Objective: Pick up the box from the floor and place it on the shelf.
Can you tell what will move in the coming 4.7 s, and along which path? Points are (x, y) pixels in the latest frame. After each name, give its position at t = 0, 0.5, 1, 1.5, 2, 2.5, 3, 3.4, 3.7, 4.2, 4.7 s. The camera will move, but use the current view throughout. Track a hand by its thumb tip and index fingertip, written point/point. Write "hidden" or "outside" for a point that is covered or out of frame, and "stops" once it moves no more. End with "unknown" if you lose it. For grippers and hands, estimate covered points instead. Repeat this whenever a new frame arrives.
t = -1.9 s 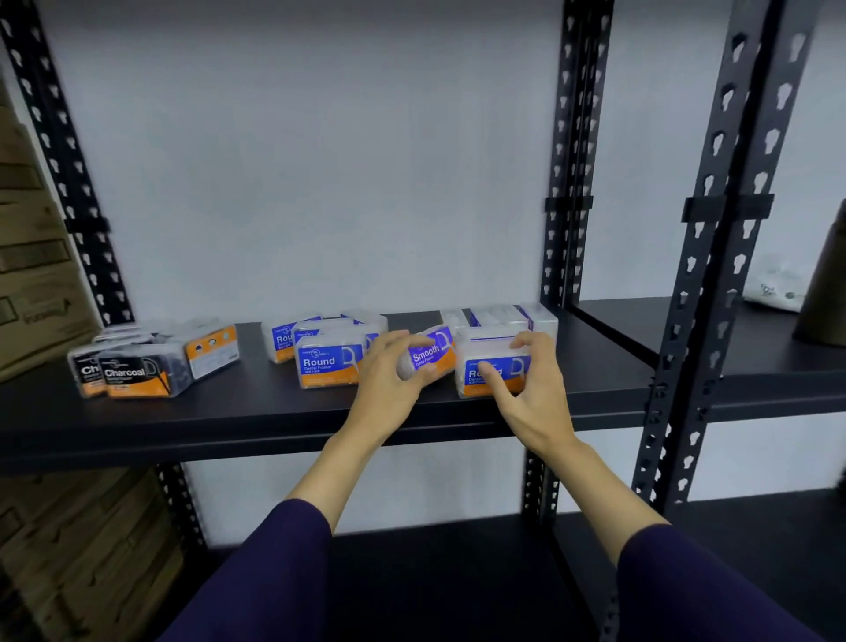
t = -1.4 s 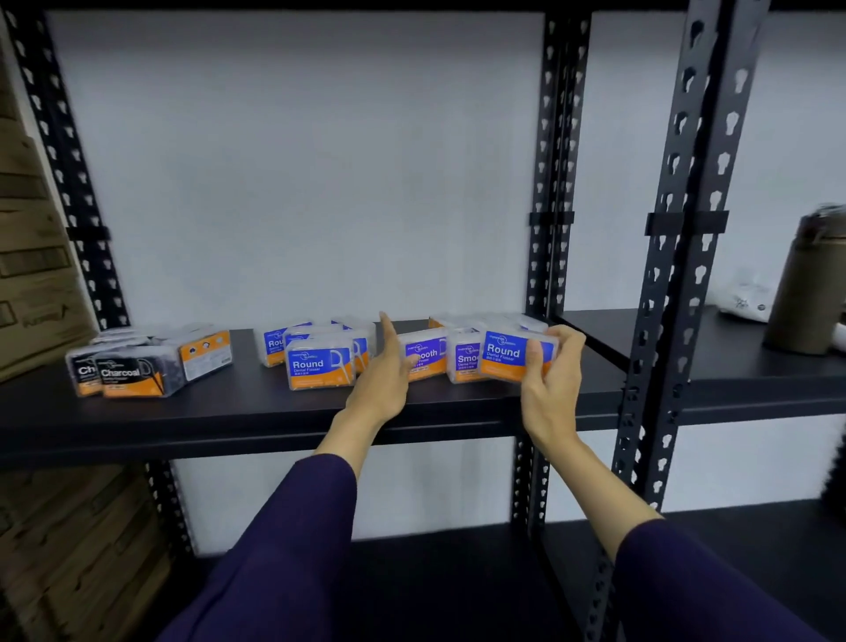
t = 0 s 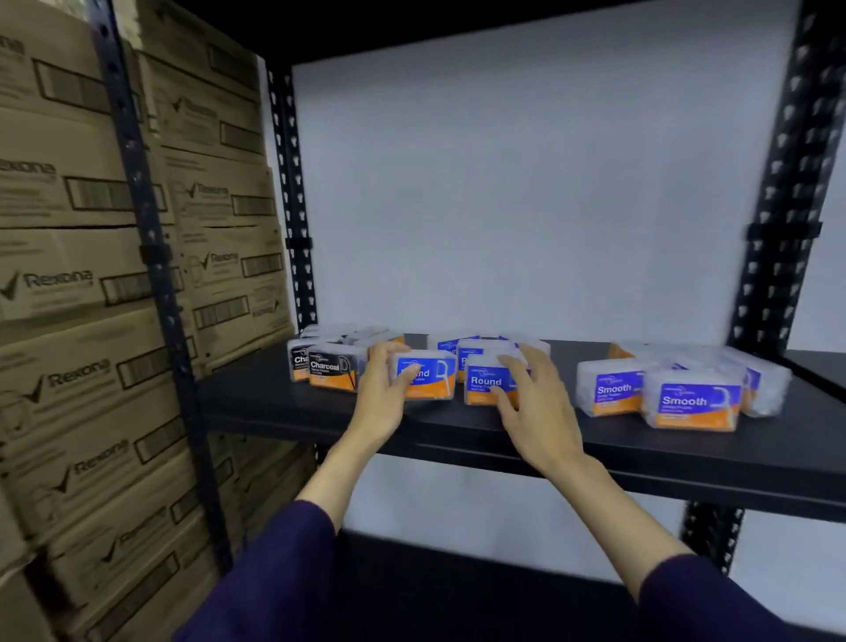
purple Smooth floss box: (612, 389) (612, 389) (621, 385) (613, 390) (646, 397) (657, 402) stops
purple Smooth floss box: (693, 401) (693, 401) (694, 401) (694, 403) (742, 409) (755, 412) stops
purple Smooth floss box: (759, 380) (759, 380) (759, 380) (759, 380) (759, 380) (759, 380) (759, 380) (759, 380) (747, 376) (729, 371) (741, 350)
blue Round floss box: (423, 375) (452, 363) (433, 371) stops
left hand: (414, 364)/(408, 352) (457, 345)/(464, 333) (627, 376)/(632, 352) (620, 374)/(621, 357) (654, 382)/(658, 365) (671, 398)/(672, 367) (674, 400)/(656, 355) (639, 339)/(666, 331) (665, 366)/(670, 353) (648, 358)/(638, 337) (642, 343)/(634, 336)
right hand: (498, 386)/(504, 349) (529, 370)/(526, 344) (701, 396)/(704, 363) (699, 396)/(713, 375) (787, 386)/(772, 380) (797, 391)/(788, 377) (791, 395)/(785, 377) (782, 340)/(777, 328) (698, 362)/(691, 341) (659, 344)/(655, 325) (754, 348)/(757, 327)

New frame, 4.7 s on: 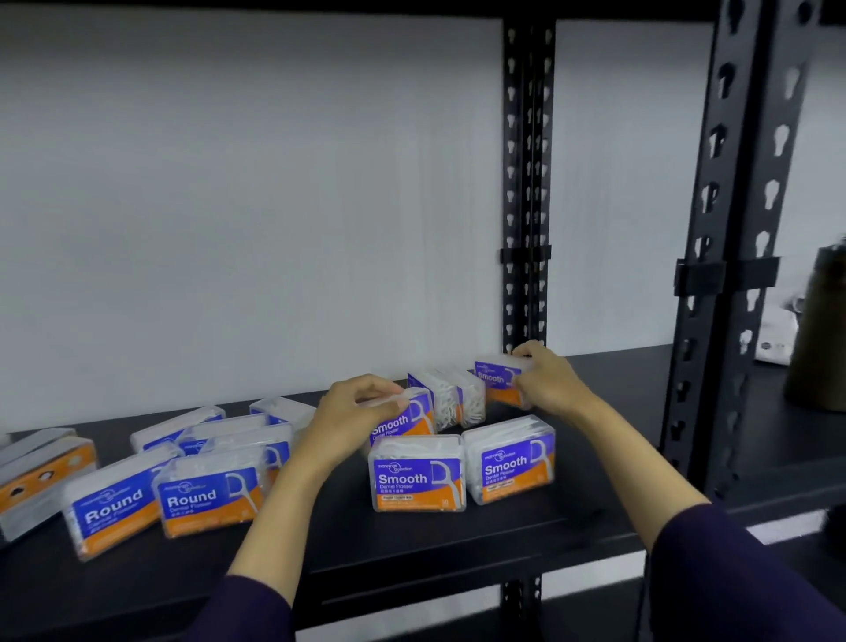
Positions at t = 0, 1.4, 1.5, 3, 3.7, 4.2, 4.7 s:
purple Smooth floss box: (510, 459) (511, 464) (512, 465) (525, 464) stops
purple Smooth floss box: (400, 420) (414, 442) (416, 438) (425, 435) stops
purple Smooth floss box: (504, 380) (496, 429) (497, 429) (509, 427) (508, 435) (505, 427) (505, 427)
purple Smooth floss box: (464, 394) (464, 394) (464, 394) (464, 394) (464, 394) (467, 400) (437, 395)
left hand: (407, 398)/(401, 388) (443, 448)/(431, 408) (443, 456)/(412, 392) (451, 473)/(418, 423) (454, 475)/(415, 423) (459, 486)/(418, 434) (460, 489)/(383, 394)
right hand: (513, 378)/(514, 353) (497, 415)/(492, 404) (500, 419)/(493, 397) (503, 448)/(525, 392) (508, 411)/(512, 380) (418, 394)/(438, 377) (438, 415)/(413, 396)

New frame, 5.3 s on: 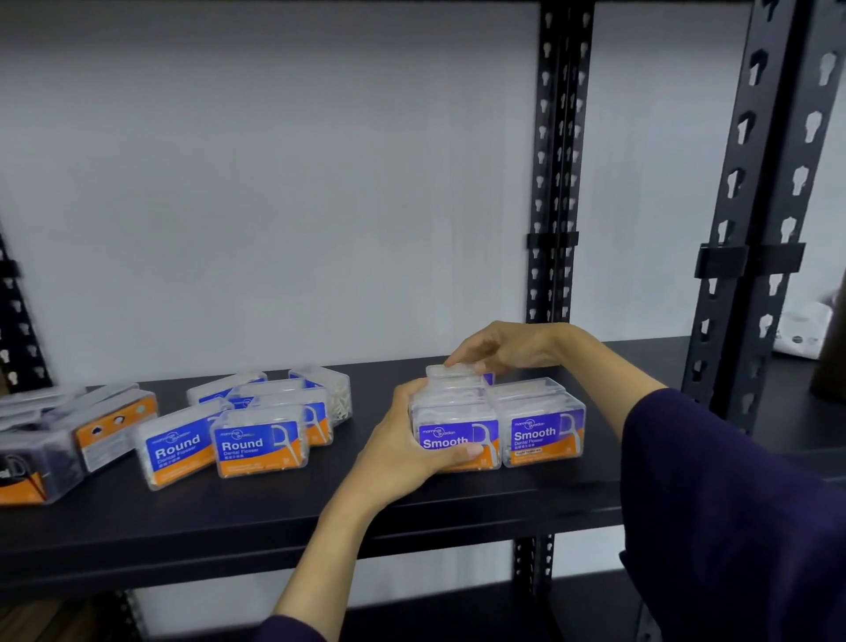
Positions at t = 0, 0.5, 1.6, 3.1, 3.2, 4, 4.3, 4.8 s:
purple Smooth floss box: (461, 372) (509, 368) (516, 378) stops
left hand: (484, 451)/(443, 381) (484, 451)/(440, 384) (481, 450)/(447, 395) (527, 426)/(487, 351) (523, 414)/(464, 325) (487, 425)/(446, 396) (469, 403)/(416, 364) (190, 391)/(198, 383)
right hand: (474, 371)/(447, 369) (527, 371)/(508, 354) (553, 363)/(526, 387) (530, 421)/(535, 379) (528, 421)/(544, 372) (526, 421)/(534, 379) (554, 376)/(557, 354) (288, 344)/(281, 322)

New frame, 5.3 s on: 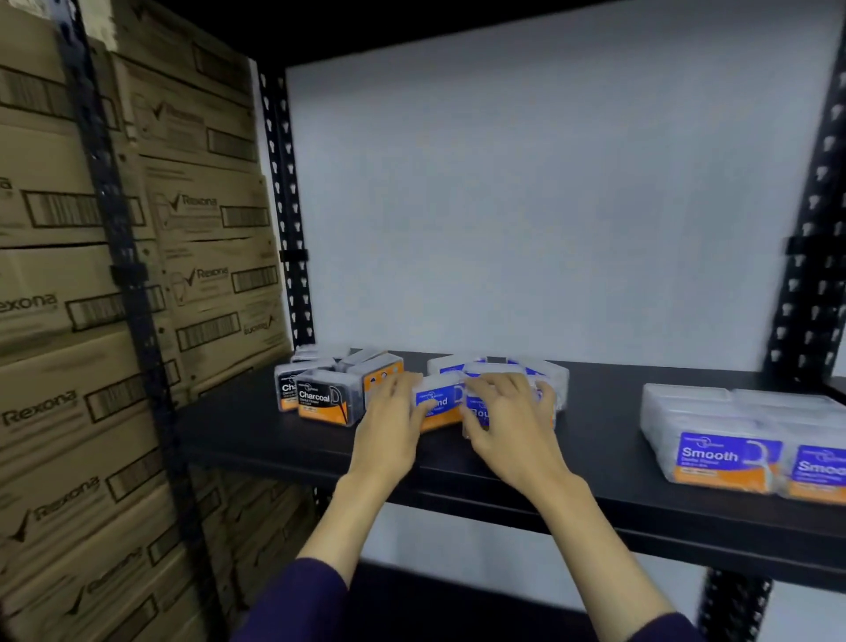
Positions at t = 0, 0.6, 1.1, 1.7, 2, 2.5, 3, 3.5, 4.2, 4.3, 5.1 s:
blue Round floss box: (496, 408) (512, 424) (516, 426) stops
blue Round floss box: (438, 402) (438, 416) (442, 416) (446, 415) (445, 415) (445, 415) (445, 415) (452, 419) (460, 415) stops
blue Round floss box: (495, 373) (495, 373) (495, 373) (495, 373) (495, 373) (483, 368) (455, 385) (461, 387) (468, 381) stops
blue Round floss box: (452, 365) (452, 365) (452, 365) (452, 365) (452, 365) (452, 365) (452, 365) (452, 365) (480, 368) (504, 372) (530, 377)
left hand: (428, 394)/(420, 369) (418, 403)/(433, 385) (458, 416)/(442, 374) (469, 421)/(455, 380) (486, 353)/(485, 337) (478, 366)/(492, 344) (465, 363)/(468, 379) (481, 414)/(476, 372) (474, 367)/(485, 355) (494, 372)/(505, 361) (515, 365)/(533, 358)
right hand: (464, 404)/(466, 379) (488, 418)/(484, 383) (506, 403)/(533, 361) (506, 431)/(526, 378) (508, 432)/(529, 376) (509, 432)/(531, 377) (508, 429)/(528, 381) (508, 432)/(527, 376) (508, 423)/(538, 362) stops

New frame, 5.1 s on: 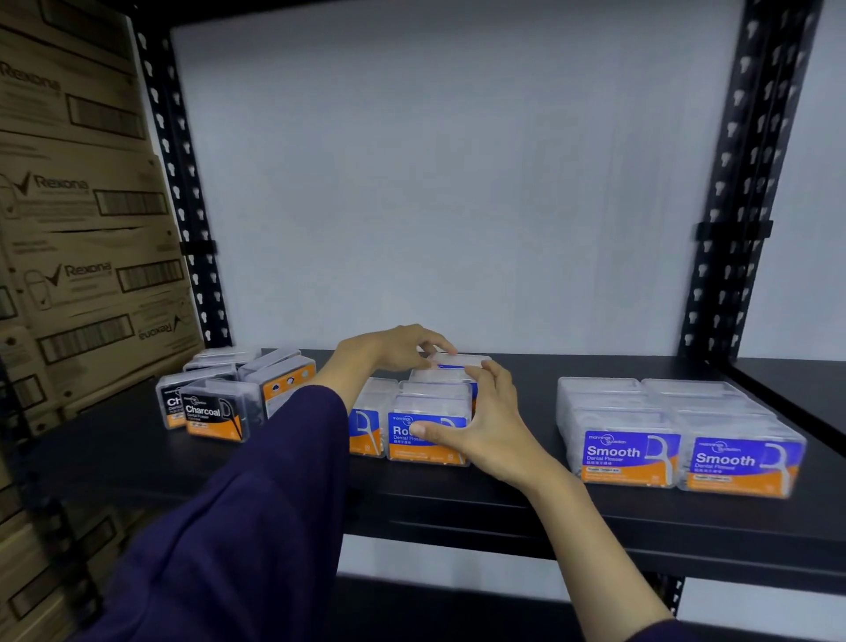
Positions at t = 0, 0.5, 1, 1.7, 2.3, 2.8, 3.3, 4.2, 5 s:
blue Round floss box: (362, 428) (362, 428) (344, 429) stops
blue Round floss box: (375, 388) (375, 388) (356, 390) (358, 390) stops
blue Round floss box: (459, 363) (362, 367) (372, 374) (386, 376) (374, 375) stops
black Charcoal floss box: (221, 410) (221, 410) (221, 410) (221, 410) (221, 410) (221, 410) (221, 410) (191, 411) (212, 413)
black Charcoal floss box: (173, 401) (173, 401) (173, 401) (173, 401) (173, 401) (173, 401) (173, 401) (145, 406) (109, 408)
left hand: (434, 363)/(454, 354) (341, 359)/(356, 349) (345, 347)/(370, 360) (400, 376)/(399, 359) (338, 355)/(349, 369) (352, 365)/(361, 379) (351, 367)/(359, 376) (154, 373)/(174, 360) (140, 402)/(130, 389)
right hand: (411, 428)/(459, 359) (414, 428)/(459, 365) (412, 429)/(451, 369) (410, 434)/(464, 357) (411, 427)/(489, 355) (416, 429)/(462, 372) (415, 431)/(459, 376) (196, 387)/(203, 358) (221, 416)/(213, 385)

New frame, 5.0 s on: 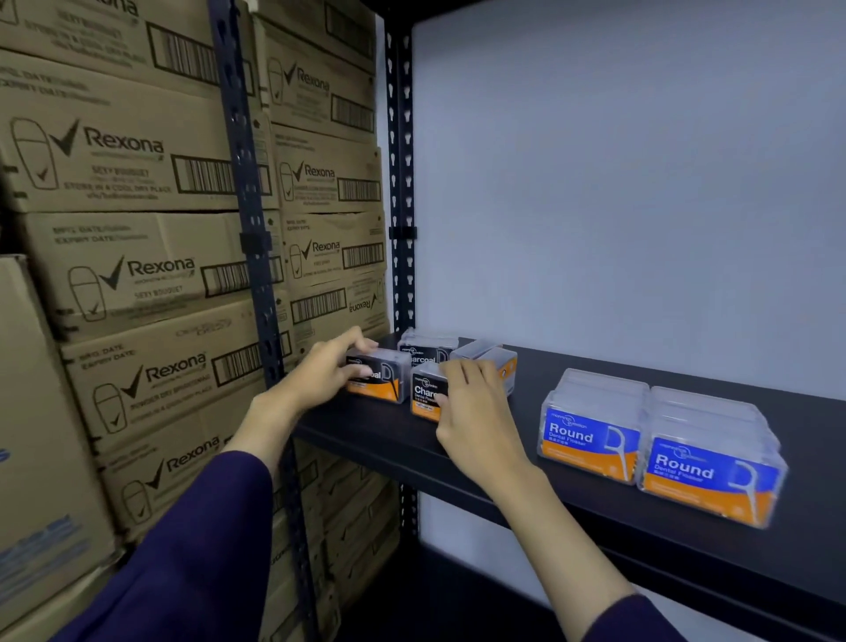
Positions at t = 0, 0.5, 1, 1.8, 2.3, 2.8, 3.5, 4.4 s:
black Charcoal floss box: (375, 375) (383, 378) (398, 366) (398, 366) (398, 366) (398, 366) (398, 366) (390, 384)
black Charcoal floss box: (426, 353) (426, 353) (430, 355) (401, 354) (401, 354) (401, 354) (401, 354) hidden
black Charcoal floss box: (501, 369) (501, 369) (501, 369) (501, 369) (501, 372) (501, 365) (496, 324) (465, 369)
left hand: (369, 369)/(369, 357) (389, 340)/(391, 341) (434, 349)/(441, 337) (451, 329)/(451, 334) (510, 371)/(495, 354) (499, 334)/(515, 339) (497, 311)/(501, 299) (423, 323)/(432, 325)
right hand: (444, 398)/(438, 366) (429, 387)/(442, 349) (433, 379)/(463, 344) (442, 378)/(493, 343) (454, 401)/(487, 383) (467, 396)/(492, 382) (461, 391)/(483, 383) (446, 395)/(504, 360)

